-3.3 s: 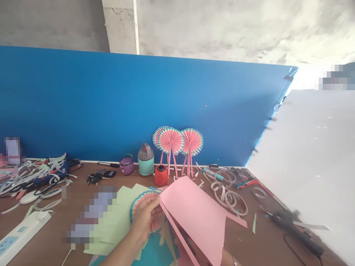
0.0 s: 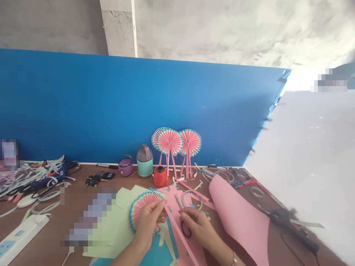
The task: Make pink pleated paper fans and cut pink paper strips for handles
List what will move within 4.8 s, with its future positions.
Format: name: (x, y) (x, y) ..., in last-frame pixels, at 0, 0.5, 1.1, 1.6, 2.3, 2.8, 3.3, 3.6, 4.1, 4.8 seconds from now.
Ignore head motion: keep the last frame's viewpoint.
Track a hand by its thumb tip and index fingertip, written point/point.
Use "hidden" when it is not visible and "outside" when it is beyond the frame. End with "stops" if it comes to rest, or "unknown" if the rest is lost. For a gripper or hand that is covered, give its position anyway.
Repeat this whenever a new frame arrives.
pink paper strip: (181, 235) (176, 220) (166, 207) (163, 205) (157, 209) (155, 210) (144, 195) (157, 207) (163, 204) (160, 205)
left hand: (169, 201)/(171, 203) (176, 207)/(175, 219) (155, 189)/(154, 192) (168, 199)/(171, 202) (175, 207)/(176, 206) (178, 211)/(174, 204) (163, 195)/(160, 191) (179, 212)/(176, 204) (156, 194)/(156, 188) (143, 189)/(146, 184)
right hand: (185, 215)/(182, 218) (178, 222)/(183, 232) (183, 221)/(186, 228) (186, 212)/(181, 212) (182, 217)/(181, 215) (181, 217)/(185, 224) (192, 204)/(192, 213) (180, 220)/(181, 228) (182, 219)/(187, 230) (181, 219)/(184, 228)

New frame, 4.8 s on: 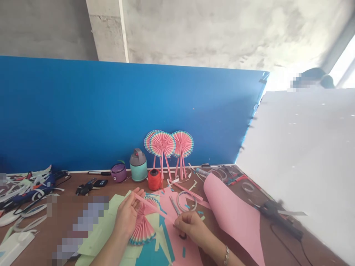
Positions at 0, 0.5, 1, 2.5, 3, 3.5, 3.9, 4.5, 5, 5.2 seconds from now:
pink paper sheet: (233, 214) (234, 214) (229, 182) hidden (202, 211) (204, 209) (203, 206) stops
pink paper strip: (155, 209) (144, 208) (137, 207) stops
black-handled scissors: (177, 214) (177, 214) (177, 214) (166, 201) hidden hidden hidden hidden hidden hidden
thin white tape roll: (186, 202) (186, 202) (186, 202) (184, 198) (176, 194) (169, 189) stops
left hand: (137, 194)/(140, 189) (132, 190)/(130, 185) (161, 204)/(163, 190) (188, 217)/(194, 215) (169, 204)/(176, 193) (183, 220)/(183, 203) (188, 232)/(193, 223) (190, 233)/(190, 228) (189, 229)/(189, 231) (189, 229)/(190, 230)
right hand: (177, 221)/(180, 230) (224, 224)/(212, 199) (240, 185)/(233, 182) unknown

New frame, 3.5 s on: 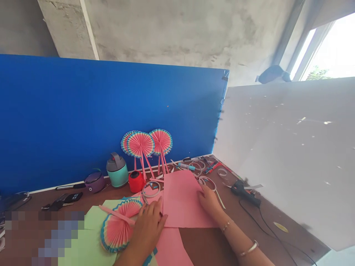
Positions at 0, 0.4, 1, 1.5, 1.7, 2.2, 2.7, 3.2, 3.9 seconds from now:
pink paper sheet: (186, 200) (184, 198) (183, 196) stops
left hand: (167, 215)/(167, 199) (173, 225)/(177, 216) (175, 226)/(175, 221) (174, 222)/(174, 224) (173, 222)/(175, 223) (170, 218)/(175, 216) (171, 219)/(173, 223) (169, 216)/(173, 221) (169, 216)/(168, 221)
right hand: (203, 193)/(198, 192) (202, 190)/(199, 178) (189, 221)/(187, 221) (187, 220)/(187, 222) (186, 223)/(188, 223) (186, 215)/(183, 217) (196, 219)/(194, 221) (185, 217)/(184, 220) (190, 215)/(192, 220)

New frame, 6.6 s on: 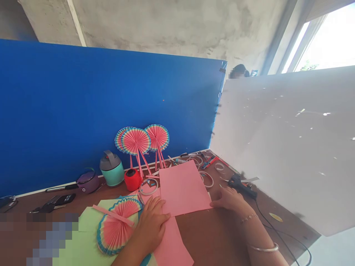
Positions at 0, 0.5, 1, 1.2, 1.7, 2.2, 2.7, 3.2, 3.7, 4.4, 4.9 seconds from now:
left hand: (166, 220)/(175, 216) (167, 215)/(169, 218) (165, 214)/(169, 216) (165, 212)/(168, 217) (164, 208)/(165, 212) (164, 207)/(164, 210) (172, 210)/(183, 206) (169, 215)/(176, 209) (163, 220)/(167, 215) (164, 218)/(167, 214) (165, 221)/(172, 209)

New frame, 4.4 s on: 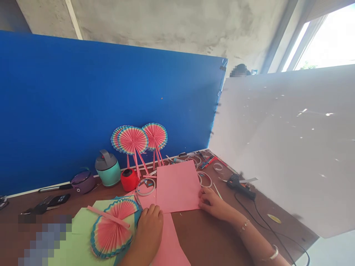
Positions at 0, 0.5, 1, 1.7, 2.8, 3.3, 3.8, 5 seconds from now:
left hand: (161, 219)/(164, 215) (162, 222)/(170, 210) unknown
right hand: (202, 203)/(207, 208) (203, 204)/(204, 207) (199, 204)/(205, 208) (206, 196)/(207, 199) (199, 203)/(199, 205) (199, 204)/(198, 209) (196, 212)/(188, 205) (198, 203)/(195, 205)

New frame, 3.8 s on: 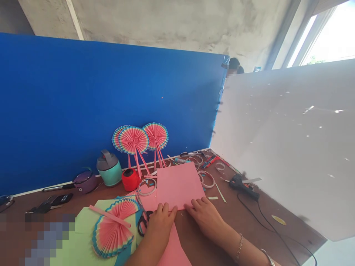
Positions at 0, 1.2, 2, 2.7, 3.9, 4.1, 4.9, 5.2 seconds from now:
left hand: (169, 217)/(178, 207) (163, 208)/(170, 210) (164, 215)/(172, 213) (166, 215)/(171, 215) (162, 213)/(171, 214) (162, 213)/(171, 214) (162, 210)/(170, 213) (164, 208)/(171, 210)
right hand: (198, 213)/(189, 205) (199, 203)/(197, 205) (195, 209)/(191, 212) (198, 208)/(197, 212) (207, 205)/(204, 208) (210, 205)/(203, 208) (209, 204)/(204, 207) (211, 203)/(204, 205)

